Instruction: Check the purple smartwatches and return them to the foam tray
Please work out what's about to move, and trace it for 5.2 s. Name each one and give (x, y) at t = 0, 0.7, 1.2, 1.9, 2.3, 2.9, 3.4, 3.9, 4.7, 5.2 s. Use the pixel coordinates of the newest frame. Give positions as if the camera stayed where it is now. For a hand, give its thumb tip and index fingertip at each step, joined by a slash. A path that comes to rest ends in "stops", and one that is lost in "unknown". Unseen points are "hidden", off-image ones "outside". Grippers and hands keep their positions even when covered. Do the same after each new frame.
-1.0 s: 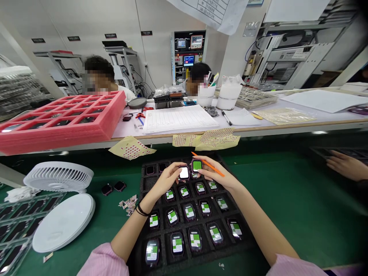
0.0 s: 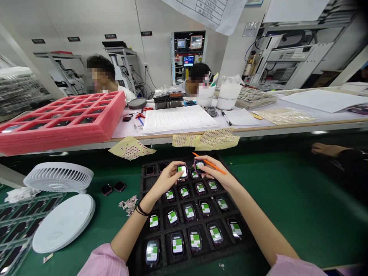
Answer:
orange pointed stick: (210, 163) (210, 164) (209, 164) (209, 164) (205, 167) (202, 170) (208, 176) (205, 177) (207, 179) (203, 184)
purple smartwatch: (182, 172) (179, 173) (181, 171) (180, 169) (184, 170) (182, 177) (188, 180) (189, 181) (180, 172) (181, 175)
purple smartwatch: (200, 166) (199, 167) (198, 167) (199, 166) (195, 170) (189, 175) (193, 178) (195, 179) (188, 174) (187, 174)
left hand: (186, 171)/(185, 166) (184, 165)/(183, 168) (183, 166)/(184, 165) (184, 167)/(184, 162) (189, 178)/(187, 161) (188, 181)/(191, 167) (194, 186)/(196, 170) (195, 188)/(197, 172) (185, 174)/(188, 171) (184, 173)/(190, 174)
right hand: (199, 166)/(195, 159) (199, 166)/(195, 160) (199, 165)/(194, 160) (199, 163)/(194, 160) (197, 164)/(191, 162) (191, 176)/(185, 162) (193, 182)/(187, 171) (191, 183)/(184, 171) (197, 178)/(188, 171) (192, 183)/(187, 173)

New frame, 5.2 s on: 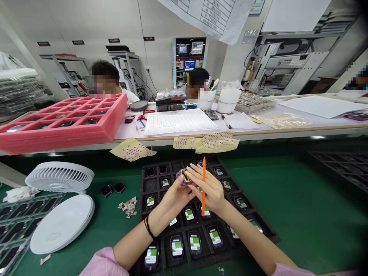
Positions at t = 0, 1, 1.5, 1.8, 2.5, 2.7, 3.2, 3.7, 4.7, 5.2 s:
orange pointed stick: (204, 186) (231, 181) (231, 184) (232, 183) (230, 185) (229, 185) (225, 177) (208, 176) (210, 170) (209, 170)
purple smartwatch: (182, 176) (186, 178) (188, 180) (189, 182) (190, 182) (189, 182) (185, 179) (181, 179) (176, 166) (176, 165)
purple smartwatch: (187, 176) (191, 177) (193, 179) (194, 180) (195, 181) (194, 180) (190, 178) (191, 178) (197, 168) (196, 169)
left hand: (184, 175)/(190, 176) (195, 188)/(190, 169) (190, 188)/(192, 171) (190, 188)/(193, 171) (188, 189)/(193, 171) (188, 189)/(193, 171) (186, 184)/(190, 170) (194, 190)/(190, 168) (181, 175)/(175, 159) (176, 166)/(174, 159)
right hand: (192, 185)/(188, 175) (229, 169)/(210, 182) (226, 171)/(207, 182) (226, 171)/(207, 183) (224, 173)/(205, 186) (224, 173)/(205, 186) (214, 169)/(205, 180) (193, 179)/(207, 179) (197, 172)/(209, 172) (196, 178)/(207, 171)

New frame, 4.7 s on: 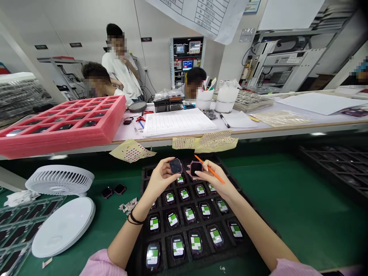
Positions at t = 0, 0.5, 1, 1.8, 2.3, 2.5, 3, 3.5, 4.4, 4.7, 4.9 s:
orange pointed stick: (209, 169) (208, 169) (209, 169) (191, 161) (205, 158) (207, 157) (201, 158) (202, 160) (204, 166) stops
purple smartwatch: (196, 168) (196, 168) (195, 169) (188, 163) (189, 165) (189, 165) (189, 165) (189, 165) hidden hidden hidden
purple smartwatch: hidden (167, 184) (167, 184) hidden hidden hidden (166, 183) (163, 176) (177, 177) stops
purple smartwatch: hidden hidden hidden hidden (202, 162) (201, 162) (199, 163) (201, 160) (193, 174) stops
left hand: (181, 175)/(175, 159) (176, 167)/(174, 159) (177, 168)/(175, 158) (175, 166)/(176, 164) (173, 172)/(170, 167) (177, 171)/(174, 167) (166, 189)/(167, 180) (167, 181)/(164, 174) (177, 170)/(180, 168) (180, 174)/(182, 169) (184, 176)/(181, 170)
right hand: (197, 172)/(208, 171) (195, 178)/(207, 171) (196, 173)/(206, 171) (184, 160)/(185, 158) (201, 160)/(202, 156) (201, 158)/(202, 155) (195, 158)/(195, 155) (198, 152)/(196, 157) (195, 168)/(192, 166) (194, 172)/(191, 167) (194, 171)/(192, 167)

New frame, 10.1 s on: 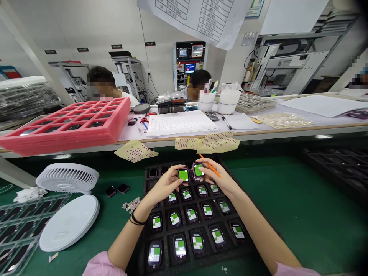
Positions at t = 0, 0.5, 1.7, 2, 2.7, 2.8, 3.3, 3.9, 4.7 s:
orange pointed stick: (210, 166) (210, 166) (206, 169) (208, 167) (211, 167) (211, 167) (209, 167) (203, 171) (205, 182)
purple smartwatch: (183, 176) (179, 179) (180, 173) (181, 173) (179, 172) (179, 172) (180, 173) (181, 181) (185, 187)
purple smartwatch: (198, 170) (201, 173) (194, 172) (196, 172) (201, 171) (201, 171) (198, 173) (190, 181) (191, 186)
left hand: (187, 180)/(186, 167) (184, 170)/(182, 172) (185, 175)/(182, 167) (183, 174)/(183, 165) (186, 176)/(181, 165) (186, 177)/(181, 166) (187, 178)/(182, 167) (191, 188)/(191, 172) (189, 192)/(195, 175)
right hand: (199, 168)/(196, 163) (199, 166)/(197, 166) (196, 173)/(192, 164) (198, 169)/(194, 165) (200, 166)/(199, 166) (199, 166)/(198, 166) (198, 165)/(195, 166) (194, 169)/(189, 169) (191, 188)/(183, 177)

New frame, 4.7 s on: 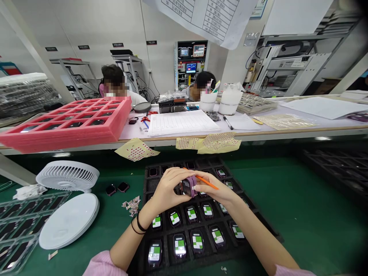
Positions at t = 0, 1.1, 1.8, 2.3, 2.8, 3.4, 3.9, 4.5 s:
orange pointed stick: (206, 182) (228, 183) (226, 183) (228, 189) (228, 189) (213, 175) (207, 175) (207, 175)
purple smartwatch: (186, 186) (183, 180) (184, 179) (186, 181) (186, 181) (184, 179) (183, 176) (183, 176)
purple smartwatch: (193, 186) (189, 178) (188, 179) (191, 180) (191, 180) (189, 177) stops
left hand: (190, 192)/(196, 175) (188, 186)/(187, 170) (188, 187)/(187, 170) (189, 189)/(190, 170) (188, 188)/(190, 170) (189, 184)/(190, 171) (195, 186)/(192, 168) (193, 185)/(192, 167)
right hand: (193, 188)/(184, 177) (229, 171)/(209, 182) (225, 174)/(206, 183) (227, 177)/(206, 187) (226, 178)/(205, 187) (204, 173)/(203, 181) (194, 177)/(207, 179) (196, 174)/(206, 180)

